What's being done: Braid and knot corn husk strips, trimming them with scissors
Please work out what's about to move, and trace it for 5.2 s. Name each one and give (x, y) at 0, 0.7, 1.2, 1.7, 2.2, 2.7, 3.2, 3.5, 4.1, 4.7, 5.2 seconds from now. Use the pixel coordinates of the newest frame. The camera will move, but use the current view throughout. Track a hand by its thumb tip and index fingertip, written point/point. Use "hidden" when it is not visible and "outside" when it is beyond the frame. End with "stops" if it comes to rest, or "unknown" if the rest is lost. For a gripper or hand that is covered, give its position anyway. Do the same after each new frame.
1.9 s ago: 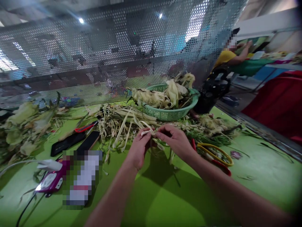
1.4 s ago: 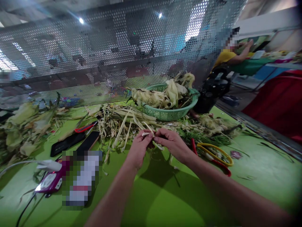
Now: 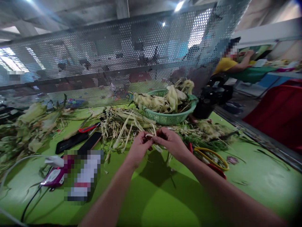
knotted thin corn husk strips: (153, 137) (154, 137) (153, 136) (146, 130) (151, 133) (152, 134) (154, 135) (150, 133) (154, 136) (153, 134) (155, 131)
left hand: (156, 139)/(153, 138) (156, 139)/(153, 138) (151, 139)/(153, 140) (147, 132)/(147, 131) (152, 138)/(151, 134) (152, 134)/(153, 136) (153, 135)/(154, 137) (148, 133)/(150, 135) (155, 136)/(155, 138) (153, 135)/(154, 137) (154, 138)/(155, 142)
right hand: (154, 137)/(157, 138) (155, 135)/(158, 138) (153, 133)/(157, 138) (152, 132)/(150, 127) (154, 130)/(155, 132) (154, 131)/(156, 132) (154, 130)/(155, 131) (153, 131)/(155, 132) (153, 132)/(157, 134) (153, 132)/(157, 133) (159, 124)/(162, 127)

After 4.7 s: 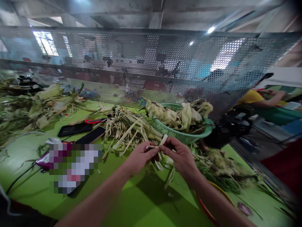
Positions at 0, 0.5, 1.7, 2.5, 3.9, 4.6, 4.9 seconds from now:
left hand: (159, 150)/(159, 151) (159, 153)/(158, 156) (155, 146)/(154, 144) (155, 147)/(154, 146) (157, 149)/(154, 149) (157, 150)/(155, 150) (161, 153)/(157, 150)
right hand: (160, 146)/(163, 148) (168, 140)/(170, 143) (156, 149)/(156, 149) (157, 150)/(157, 151) (161, 149)/(161, 149) (160, 148)/(162, 150) (160, 147)/(163, 152)

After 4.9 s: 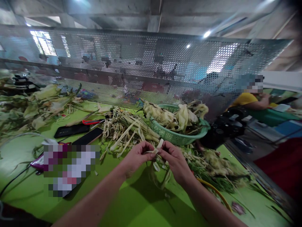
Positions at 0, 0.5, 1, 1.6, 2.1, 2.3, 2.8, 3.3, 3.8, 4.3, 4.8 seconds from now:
knotted thin corn husk strips: (156, 151) (153, 148) (155, 151) (158, 149) (157, 150) (157, 150) (155, 150) (151, 148) (152, 149) (152, 148) (155, 150)
left hand: (158, 153)/(154, 151) (152, 151)/(151, 150) (156, 156)/(154, 153) (159, 157)/(156, 153) (158, 153)/(154, 154) (158, 157)/(155, 155) (154, 153)/(155, 152) (151, 147)/(150, 145) (151, 148)/(150, 147) (152, 149)/(150, 148) (155, 152)/(152, 149)
right hand: (157, 148)/(160, 153) (155, 151)/(154, 151) (157, 147)/(159, 152) (161, 144)/(162, 148) (159, 145)/(162, 150) (160, 145)/(162, 150) (155, 149)/(157, 151) (152, 152)/(155, 155) (154, 151)/(155, 154) (155, 151)/(155, 152) (157, 149)/(159, 151)

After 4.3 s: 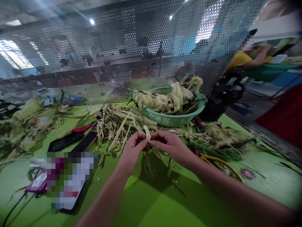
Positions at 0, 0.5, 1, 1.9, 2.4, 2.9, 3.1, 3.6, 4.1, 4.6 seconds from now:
knotted thin corn husk strips: (149, 139) (151, 140) (151, 141) (153, 139) (154, 137) (156, 133) (157, 130) (159, 132) (152, 140) (147, 139)
left hand: (148, 140)/(147, 139) (153, 143)/(149, 140) (151, 144)/(147, 139) (155, 146)/(153, 141) (153, 143)/(153, 143) (151, 144)/(150, 144) (147, 140)/(146, 144) (129, 128)/(130, 123) (150, 143)/(152, 141) (144, 138)/(145, 137)
right hand: (152, 142)/(152, 143) (154, 140)/(156, 141) (154, 142)/(155, 142) (155, 136)/(159, 138) (160, 130)/(163, 133) (168, 122)/(169, 124) (172, 118)/(174, 120) (169, 121)/(172, 123) (152, 140)/(155, 140) (149, 143)/(151, 145)

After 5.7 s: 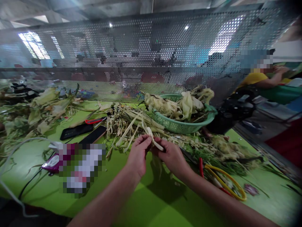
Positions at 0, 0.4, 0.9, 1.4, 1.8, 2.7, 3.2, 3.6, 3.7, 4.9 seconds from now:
knotted thin corn husk strips: (153, 141) (144, 137) (145, 134) (156, 140) (164, 171) (154, 164) stops
long pale corn husk leaf: hidden hidden hidden hidden hidden (137, 119) (150, 124) (156, 125) (158, 125) (159, 124)
left hand: (152, 138)/(149, 137) (139, 129)/(137, 129) (147, 132)/(146, 133) (156, 139)/(156, 141) (161, 169)/(162, 172) (147, 124)/(148, 126) (158, 134)/(157, 132) (162, 137)/(160, 135) (162, 139)/(161, 137) (161, 139)/(161, 139)
right hand: (154, 148)/(151, 147) (152, 157)/(152, 156) (170, 136)/(168, 135) (166, 138)/(165, 140) (163, 151)/(163, 151) (166, 153)/(164, 157) (163, 143)/(166, 145) (165, 139)/(166, 146) (165, 141)/(165, 144) (166, 141)/(164, 143)

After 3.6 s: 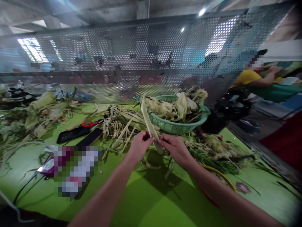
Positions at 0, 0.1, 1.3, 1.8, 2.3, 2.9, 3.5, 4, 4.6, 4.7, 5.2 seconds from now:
long pale corn husk leaf: (150, 126) (152, 126) (153, 126) (158, 121) (122, 117) (153, 127) (153, 126) (151, 126) (147, 128) (149, 125) (251, 98)
left hand: (156, 138)/(154, 136) (155, 139)/(155, 138) (155, 140)/(155, 140) (152, 133)/(151, 134) (132, 123)/(131, 124) (158, 139)/(153, 138) (158, 137)/(156, 137) (159, 140)/(154, 138) (136, 129)/(136, 128) (129, 127)/(129, 125) (118, 125)/(118, 124)
right hand: (158, 140)/(160, 147) (158, 142)/(159, 145) (159, 141)/(158, 144) (170, 134)/(169, 136) (203, 118)/(204, 120) (158, 146)/(159, 147) (159, 142)/(162, 146) (159, 141)/(163, 145) (170, 131)/(173, 135) (176, 127)/(177, 132) (218, 113)/(222, 116)

